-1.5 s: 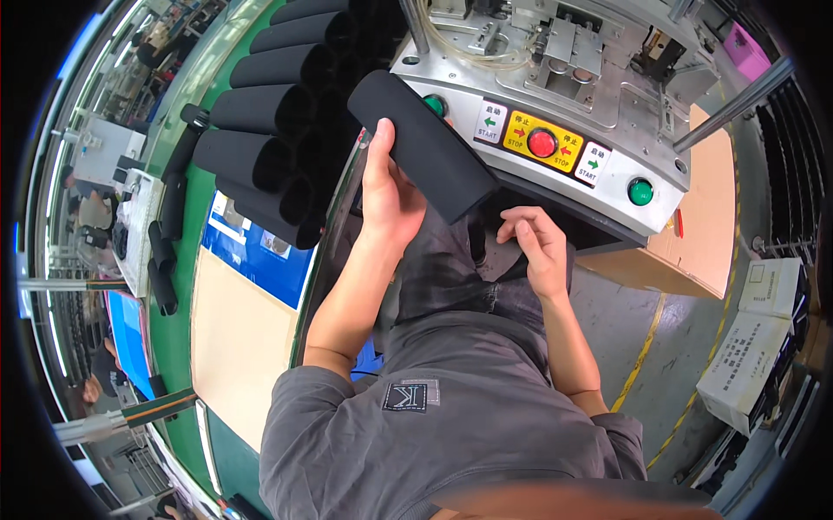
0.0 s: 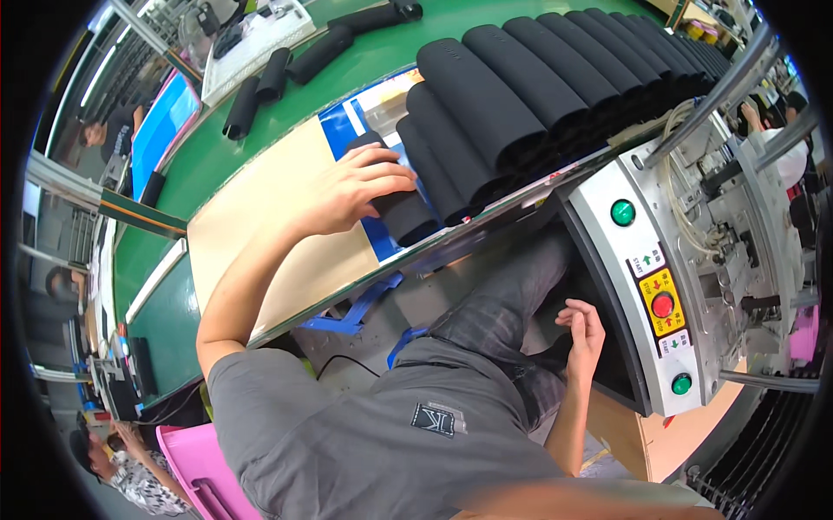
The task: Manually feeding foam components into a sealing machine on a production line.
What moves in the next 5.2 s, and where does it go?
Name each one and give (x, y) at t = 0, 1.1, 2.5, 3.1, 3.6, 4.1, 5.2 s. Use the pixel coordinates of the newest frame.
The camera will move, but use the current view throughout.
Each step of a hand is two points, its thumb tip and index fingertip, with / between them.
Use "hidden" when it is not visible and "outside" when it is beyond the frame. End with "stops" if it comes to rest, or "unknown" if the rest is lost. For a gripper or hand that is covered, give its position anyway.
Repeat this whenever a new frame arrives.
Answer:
black fabric-covered sleeve: hidden (765, 232) (765, 232) (765, 232) (765, 230) (588, 322) (564, 350)
black fabric-covered sleeve: hidden (404, 8) (318, 61) (584, 352) (621, 412) (768, 318) (757, 218)
left hand: (365, 210)/(407, 185) (410, 17)/(384, 5) (271, 37)/(282, 27) (748, 251)/(755, 234) (751, 231)/(778, 221) (571, 336)/(610, 300) (552, 357)/(589, 329)
right hand: (577, 314)/(567, 304) (548, 338)/(549, 331) (560, 337)/(563, 317) (557, 372)/(589, 334) (621, 430)/(621, 393) (742, 339)/(788, 321) (757, 242)/(768, 211)

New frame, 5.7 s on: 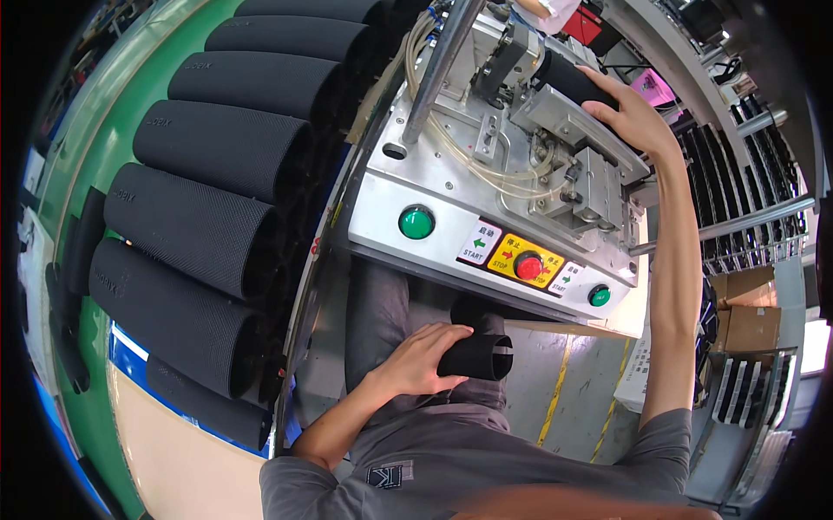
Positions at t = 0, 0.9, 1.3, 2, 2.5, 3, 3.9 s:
black fabric-covered sleeve: (466, 356) (422, 281) (442, 315) (185, 433) (192, 394) stops
black fabric-covered sleeve: (578, 86) (604, 106) stops
black fabric-covered sleeve: (86, 240) (86, 240) (86, 240) (86, 240) (86, 240) (120, 201) (590, 322)
left hand: (460, 375)/(471, 331) (419, 310)/(415, 266) (428, 305)/(450, 299) (176, 447)/(173, 414) (136, 371)/(107, 304) (119, 226)/(91, 213) (620, 331)/(637, 318)
right hand: (585, 107)/(577, 71) (606, 271)/(625, 255) (513, 324)/(506, 303) (475, 325)/(454, 319) (467, 324)/(453, 318) (449, 333)/(436, 316) (597, 342)/(584, 301)

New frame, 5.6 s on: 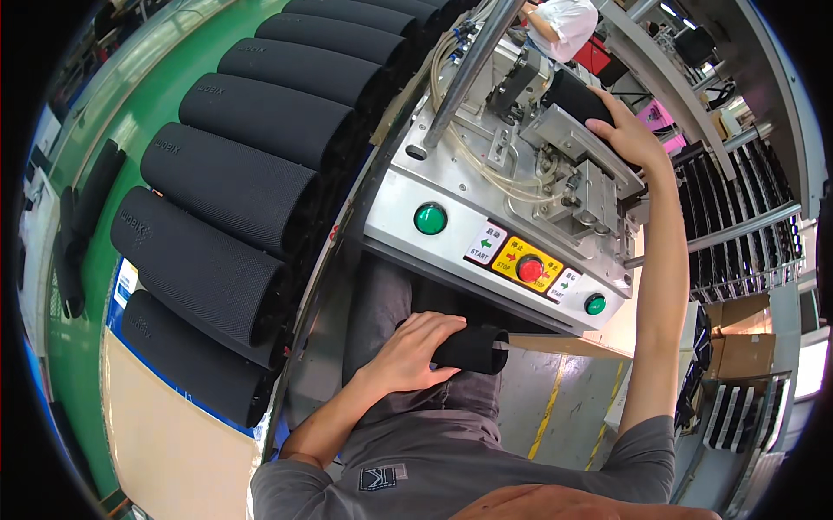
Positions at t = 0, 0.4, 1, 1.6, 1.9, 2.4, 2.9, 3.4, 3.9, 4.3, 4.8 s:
black fabric-covered sleeve: (458, 347) (454, 328) (448, 296) (437, 283) (456, 303) (472, 336) (169, 378) (182, 341) stops
black fabric-covered sleeve: (581, 103) (581, 106) (575, 101) (591, 121) stops
black fabric-covered sleeve: (98, 186) (98, 186) (98, 186) (98, 186) (98, 186) (98, 186) (98, 186) (98, 186) (123, 165) hidden (556, 330)
right hand: (589, 124)/(588, 90) (589, 121)/(585, 90) (581, 114)/(578, 88) (575, 291)/(596, 274) (536, 321)/(531, 306) (482, 335)/(465, 330) (464, 322)/(443, 321) (462, 327)/(448, 325) (462, 326)/(453, 320) (447, 342)/(440, 313) (525, 383)/(530, 303)

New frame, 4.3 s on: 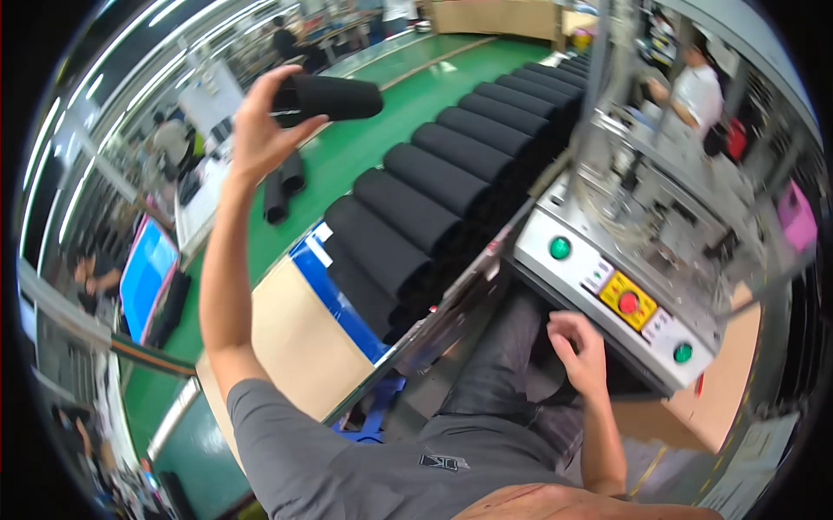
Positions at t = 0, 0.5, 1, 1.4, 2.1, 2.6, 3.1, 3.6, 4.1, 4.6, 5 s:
black fabric-covered sleeve: (689, 183) (689, 183) (700, 181) (586, 353) (565, 381) (570, 388) (575, 391) (576, 382) (572, 339) (560, 301) (557, 303)
black fabric-covered sleeve: (328, 99) (623, 344) (683, 367) (712, 210) (690, 176) (689, 175) (687, 176) (689, 178) (681, 172) (706, 196) (706, 196)
left hand: (320, 125)/(305, 75) (685, 229)/(694, 206) (680, 193)/(695, 163) (570, 367)/(598, 327) (555, 393)/(578, 359) (560, 401)/(584, 366) (563, 404)/(588, 371) (565, 397)/(590, 362) (560, 360)/(577, 318) (545, 323)/(555, 286) (552, 308)/(560, 295)
right hand: (551, 346)/(553, 322) (598, 387)/(624, 331) (689, 396)/(683, 356) (712, 245)/(734, 200) (697, 192)/(691, 158) (699, 190)/(692, 159) (695, 191)/(689, 158) (692, 192)/(688, 164) (686, 184)/(686, 157) (706, 317)/(722, 300) (643, 343)/(648, 327)

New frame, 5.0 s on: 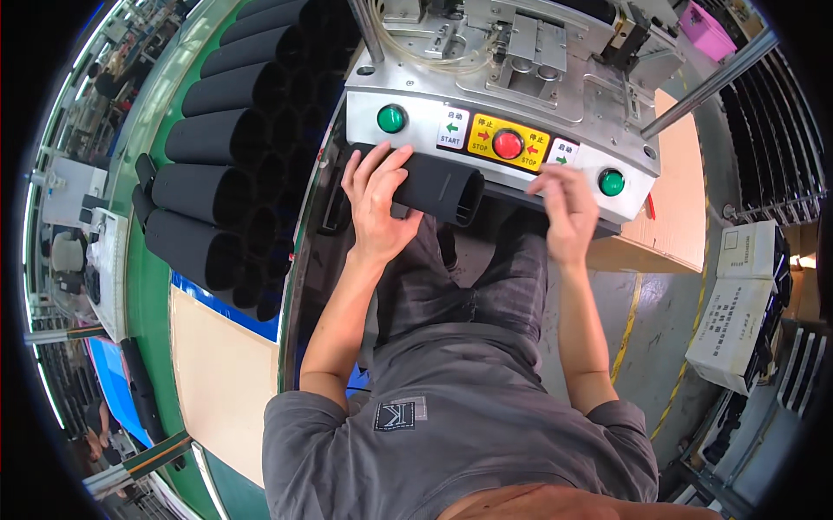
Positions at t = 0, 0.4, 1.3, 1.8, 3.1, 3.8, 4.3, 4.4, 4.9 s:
black fabric-covered sleeve: (419, 182) (424, 188) (382, 174) (215, 338) (224, 321) stops
black fabric-covered sleeve: (142, 219) (142, 219) (142, 219) (142, 219) (161, 205) (186, 399) (329, 388) (387, 286) (452, 250)
black fabric-covered sleeve: (143, 183) (143, 183) (143, 183) (143, 183) (153, 170) (190, 393) stops
left hand: (420, 189)/(412, 174) (424, 191)/(422, 189) (322, 172)/(370, 138) (212, 351)/(207, 314) (147, 196)/(147, 190) (171, 381)/(156, 372) (271, 424)/(253, 394) (354, 381)/(321, 311) (463, 292)/(447, 224)
right hand: (554, 186)/(552, 166) (483, 217)/(481, 187) (511, 218)/(491, 222) (483, 211)/(469, 215) (467, 241)/(462, 241) (433, 245)/(425, 243) (360, 372)/(356, 336) (394, 322)/(392, 282) (474, 292)/(465, 257)

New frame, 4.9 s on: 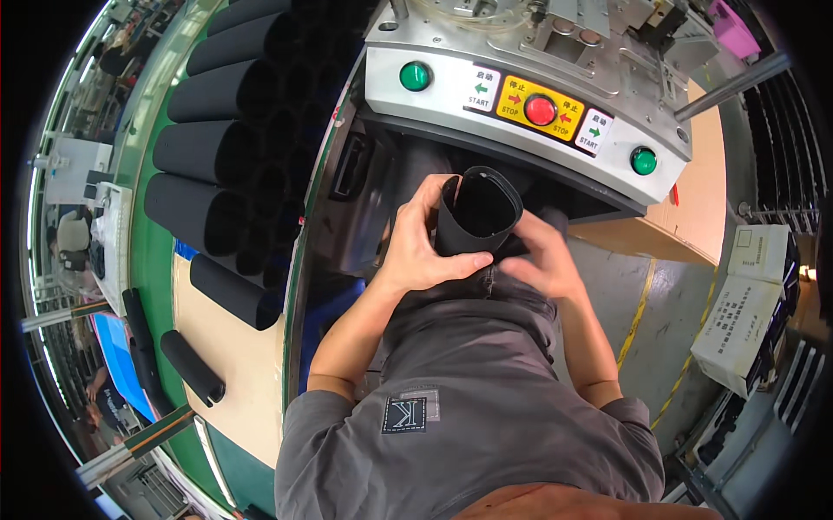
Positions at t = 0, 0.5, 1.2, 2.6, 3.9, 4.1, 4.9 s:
black fabric-covered sleeve: hidden hidden hidden outside (500, 226) (501, 229) (508, 238)
black fabric-covered sleeve: (475, 218) (458, 214) (459, 215) (597, 216) outside stops
left hand: (486, 264)/(472, 189) (482, 256)/(458, 193) (481, 258)/(459, 198) outside (486, 244)/(495, 195) (488, 247)/(498, 198) (497, 254)/(508, 206)
right hand: (496, 264)/(488, 227) (494, 191)/(479, 167) (500, 172)/(491, 163) (591, 255)/(572, 180) outside outside outside

